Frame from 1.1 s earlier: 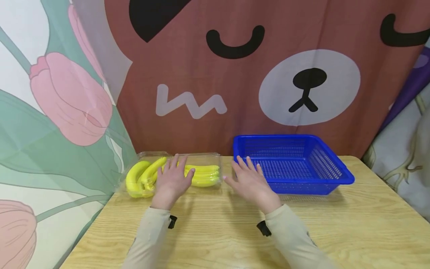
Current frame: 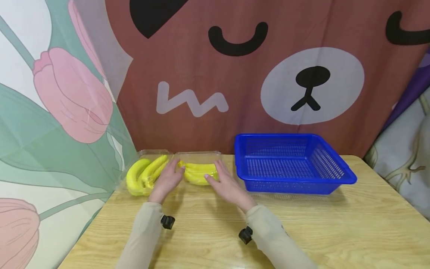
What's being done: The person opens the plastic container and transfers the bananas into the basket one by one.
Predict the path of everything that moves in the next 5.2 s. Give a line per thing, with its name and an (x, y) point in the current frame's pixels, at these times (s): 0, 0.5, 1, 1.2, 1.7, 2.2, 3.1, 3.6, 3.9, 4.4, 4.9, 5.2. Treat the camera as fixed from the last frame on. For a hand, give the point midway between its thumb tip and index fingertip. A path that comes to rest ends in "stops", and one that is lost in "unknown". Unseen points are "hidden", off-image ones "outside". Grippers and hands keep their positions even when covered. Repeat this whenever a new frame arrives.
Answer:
clear plastic clamshell container: (198, 167) (198, 168) (200, 176) (200, 178) (200, 177) (200, 177) (201, 178) (201, 179) (201, 179) (201, 181) (202, 177) (203, 176)
bunch of small yellow bananas: (200, 173) (199, 173) (202, 182) stops
left hand: (183, 162) (185, 165) (184, 176) (184, 179) (184, 182) (185, 182) (183, 179) (180, 182) (179, 181) (182, 187) (184, 184) (184, 183)
right hand: (211, 166) (212, 172) (215, 184) (216, 186) (217, 180) (213, 181) (217, 184) (217, 184) (221, 182) (217, 166) (222, 162) (226, 158)

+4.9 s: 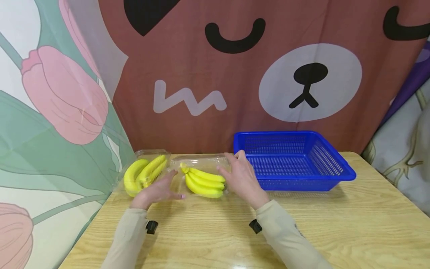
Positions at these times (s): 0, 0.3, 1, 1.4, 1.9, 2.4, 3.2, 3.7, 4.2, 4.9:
clear plastic clamshell container: (202, 176) (202, 176) (204, 167) (203, 167) (204, 166) (204, 167) (204, 167) stops
bunch of small yellow bananas: (204, 183) (204, 183) (204, 183) (204, 183) (201, 180) (200, 180) (199, 178) (198, 170) (197, 156) (201, 154)
right hand: (222, 161) (225, 157) (220, 158) (213, 164) (203, 181) (202, 182) (201, 180) (201, 174) (201, 161) (203, 160)

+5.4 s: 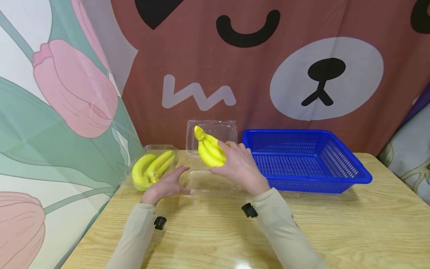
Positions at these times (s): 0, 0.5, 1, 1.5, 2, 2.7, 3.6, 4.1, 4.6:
bunch of small yellow bananas: (213, 151) (233, 149) (264, 146) (290, 148) (292, 148) (291, 151) (289, 157) (295, 156) (295, 155)
right hand: (216, 156) (235, 153) (267, 151) (292, 153) (294, 153) (294, 155) (294, 156) (294, 155) (289, 150)

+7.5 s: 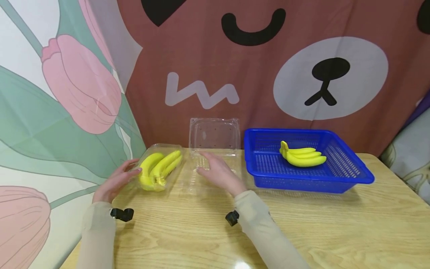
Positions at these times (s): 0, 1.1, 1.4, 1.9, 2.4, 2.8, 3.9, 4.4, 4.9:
clear plastic clamshell container: (159, 168) (158, 169) (156, 171) (157, 160) (167, 150) (174, 150) (236, 156) (247, 156) (265, 158)
bunch of large yellow bananas: (159, 170) (158, 171) (156, 173) (155, 163) (166, 153) (173, 153) (235, 159) (245, 159) (262, 160)
left hand: (142, 165) (140, 168) (137, 169) (134, 159) (144, 149) (150, 146) (212, 155) (222, 157) (241, 158)
right hand: (199, 160) (169, 171) (166, 173) (172, 158) (186, 147) (195, 148) (264, 155) (274, 156) (292, 155)

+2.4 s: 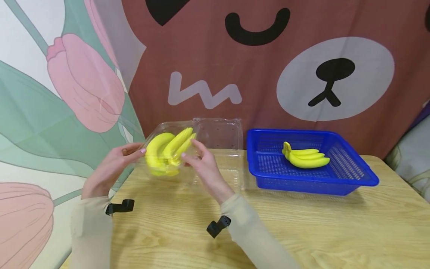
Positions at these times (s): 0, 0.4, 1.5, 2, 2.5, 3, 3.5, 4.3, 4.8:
clear plastic clamshell container: (169, 149) (176, 149) (238, 156) (249, 156) (267, 158) (275, 157) (277, 158) (277, 173) (283, 197)
bunch of large yellow bananas: (168, 152) (175, 152) (237, 159) (247, 159) (265, 160) (273, 160) (276, 161) (275, 176) (280, 201)
left hand: (147, 147) (153, 145) (214, 155) (225, 157) (243, 158) (252, 157) (255, 159) (252, 167) (256, 192)
right hand: (188, 147) (197, 148) (266, 156) (277, 156) (295, 156) (305, 156) (308, 156) (309, 173) (320, 197)

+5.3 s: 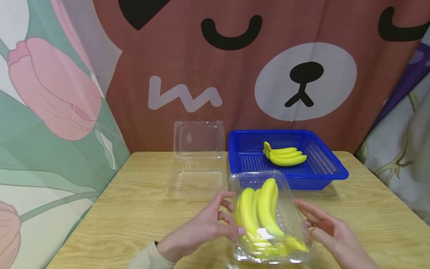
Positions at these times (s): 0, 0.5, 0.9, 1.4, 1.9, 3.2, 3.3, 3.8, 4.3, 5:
clear plastic clamshell container: (267, 217) (268, 227) (269, 230) (268, 230) (267, 231) (266, 228) (266, 229) (263, 226) (266, 227) (272, 227)
bunch of large yellow bananas: (262, 220) (262, 229) (264, 232) (260, 230) stops
left hand: (242, 214) (244, 222) (246, 224) (236, 213) (237, 223) stops
right hand: (303, 213) (301, 225) (299, 227) (297, 224) (266, 245) (256, 241) (254, 240) (254, 243) (270, 236) (309, 223)

